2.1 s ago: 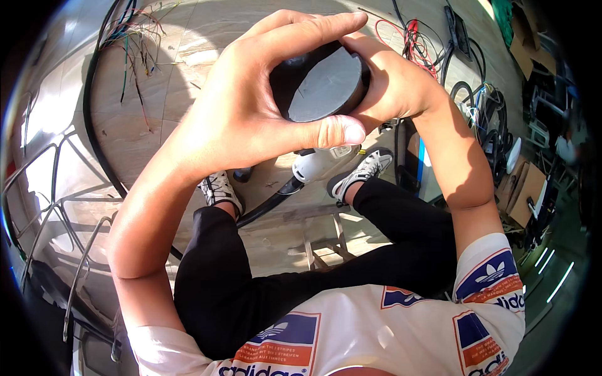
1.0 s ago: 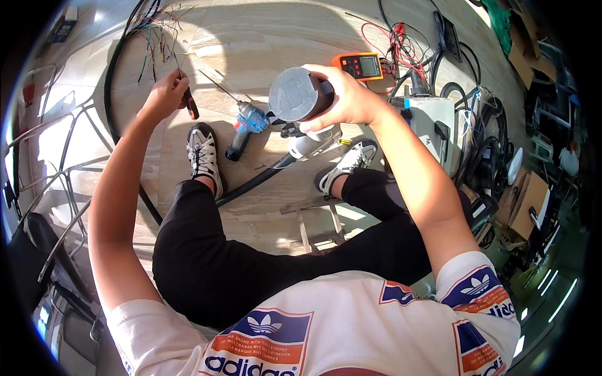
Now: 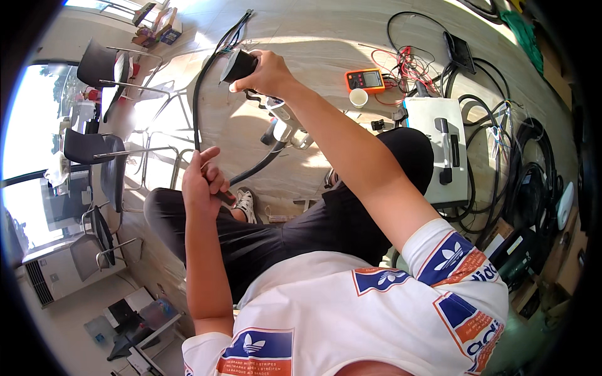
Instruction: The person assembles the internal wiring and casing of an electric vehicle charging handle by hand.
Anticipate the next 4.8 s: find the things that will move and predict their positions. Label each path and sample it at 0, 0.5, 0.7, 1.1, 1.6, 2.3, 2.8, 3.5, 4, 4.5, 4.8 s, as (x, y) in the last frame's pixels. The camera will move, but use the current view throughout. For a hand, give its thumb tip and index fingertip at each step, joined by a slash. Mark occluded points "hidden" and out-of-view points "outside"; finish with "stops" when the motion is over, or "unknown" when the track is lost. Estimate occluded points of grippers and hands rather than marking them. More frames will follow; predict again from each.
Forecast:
white EV charging handle with black plug and cable: (280, 115) (242, 113) (266, 103) (236, 99) (223, 87) (266, 79) (286, 90) (283, 82) (249, 85) (262, 81) (247, 63)
black and red screwdriver: (221, 194) (269, 162) (256, 158) (207, 151) (202, 139) (237, 143) (264, 161) (266, 88) (214, 82) (149, 93) (113, 52)
left hand: (195, 152)/(217, 149) (248, 146)/(263, 148) (235, 140)/(244, 146) (185, 131)/(191, 137) (179, 120)/(190, 113) (218, 122)/(230, 114) (254, 128)/(266, 138) (278, 72)/(275, 70) (253, 84)/(223, 47) (197, 81)/(173, 56) (149, 22)/(144, 16)
right hand: (234, 92)/(247, 66) (191, 85)/(199, 65) (212, 57)/(221, 39) (276, 35)/(272, 15) (278, 35)/(289, 2) (322, 13)/(327, 3) (284, 19)/(292, 1) (263, 43)/(280, 25) (240, 78)/(245, 39) (241, 44)/(268, 17) (274, 77)/(270, 75)

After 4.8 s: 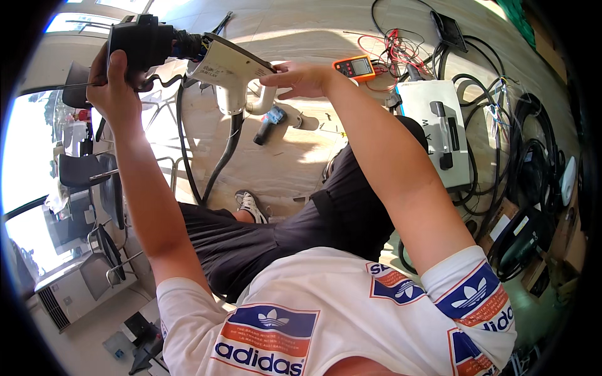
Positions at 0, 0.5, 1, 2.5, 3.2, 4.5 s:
white EV charging handle with black plug and cable: (230, 70) (230, 84) (237, 65) (291, 74) (272, 60) (283, 67)
black and red screwdriver: (91, 85) (133, 103) (199, 66) (267, 86) hidden hidden
left hand: (120, 49)/(116, 41) (93, 85)/(123, 73) (192, 29)/(200, 38) (270, 70)/(274, 74) (272, 61)/(281, 62) (282, 111)/(288, 110)
right hand: (261, 81)/(258, 77) (263, 114)/(262, 106) (229, 116)/(232, 115) (286, 76)/(287, 81) (281, 66)/(286, 66) (280, 50)/(286, 45)

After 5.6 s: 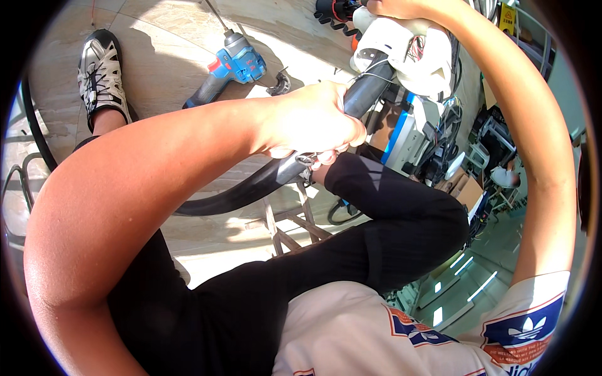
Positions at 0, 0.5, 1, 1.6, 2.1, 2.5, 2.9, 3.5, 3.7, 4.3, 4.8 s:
left hand: (359, 141)/(354, 131) (361, 142)/(356, 133) (357, 142)/(353, 131) (361, 141)/(355, 130) (357, 138)/(351, 130) (361, 133)/(353, 128) (364, 132)/(356, 128) (364, 131)/(355, 127) (362, 134)/(356, 129) (359, 132)/(354, 129) (363, 128)/(354, 123)
right hand: (377, 2)/outside (382, 2)/outside (382, 1)/outside (380, 6)/outside (378, 8)/outside (381, 9)/(382, 0) (387, 6)/outside (383, 4)/(391, 2) (384, 8)/(391, 4) (378, 8)/(382, 2) outside

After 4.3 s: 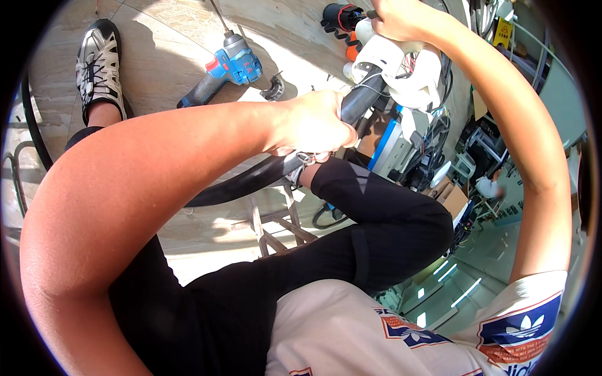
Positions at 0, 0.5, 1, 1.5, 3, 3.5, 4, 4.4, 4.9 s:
white EV charging handle with black plug and cable: (393, 66) (397, 61) (397, 61) (396, 62) (395, 61) (396, 60) (398, 52) stops
left hand: (350, 139)/(346, 135) (354, 135)/(346, 130) (355, 135)/(345, 129) (355, 132)/(343, 128) (355, 129)/(344, 126) (357, 128)/(345, 125) (357, 118)/(347, 115) (352, 122)/(344, 117) (352, 120)/(344, 117)
right hand: (377, 19)/(381, 14) (374, 9)/(386, 11) (378, 18)/(383, 13) (382, 22)/(387, 17) (376, 17)/(381, 13) (382, 16)/(385, 11) (377, 5)/(383, 4) (372, 12)/(381, 3) (374, 9)/(390, 6)

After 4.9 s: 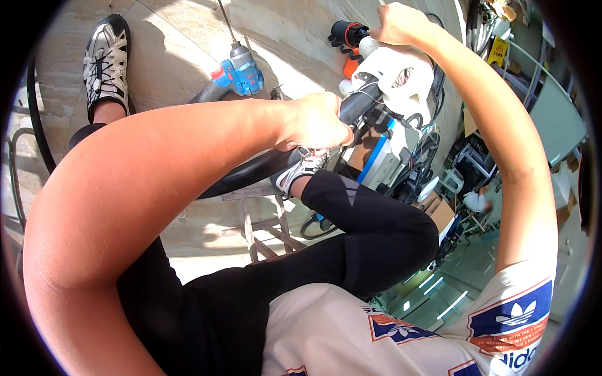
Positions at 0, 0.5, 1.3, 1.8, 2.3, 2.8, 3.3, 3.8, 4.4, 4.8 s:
left hand: (349, 138)/(340, 134) (348, 134)/(340, 130) (350, 133)/(342, 129) (346, 133)/(338, 128) (347, 135)/(339, 128) (349, 136)/(340, 130) (345, 128)/(336, 124) (347, 128)/(335, 125) (345, 128)/(336, 124) (344, 124)/(333, 119)
right hand: (376, 31)/(391, 27) (378, 23)/(394, 21) (377, 23)/(386, 23) (375, 23)/(386, 21) (379, 32)/(383, 28) (380, 28)/(384, 20) (380, 17)/(384, 18) (379, 29)/(379, 19) (378, 24)/(382, 14) (374, 19)/(377, 14)

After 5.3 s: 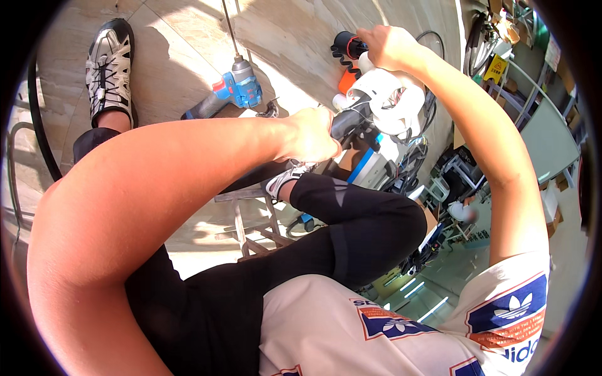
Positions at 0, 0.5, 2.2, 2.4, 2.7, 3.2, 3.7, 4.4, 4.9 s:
white EV charging handle with black plug and cable: (384, 94) (385, 89) (389, 85) stops
right hand: (372, 51)/(370, 40) (379, 45)/(382, 34) (381, 40)/(369, 28) (381, 38)/(379, 31) (380, 41)/(380, 31) (377, 30)/(380, 32) (379, 43)/(375, 35) (383, 40)/(375, 29) (384, 44)/(378, 32)

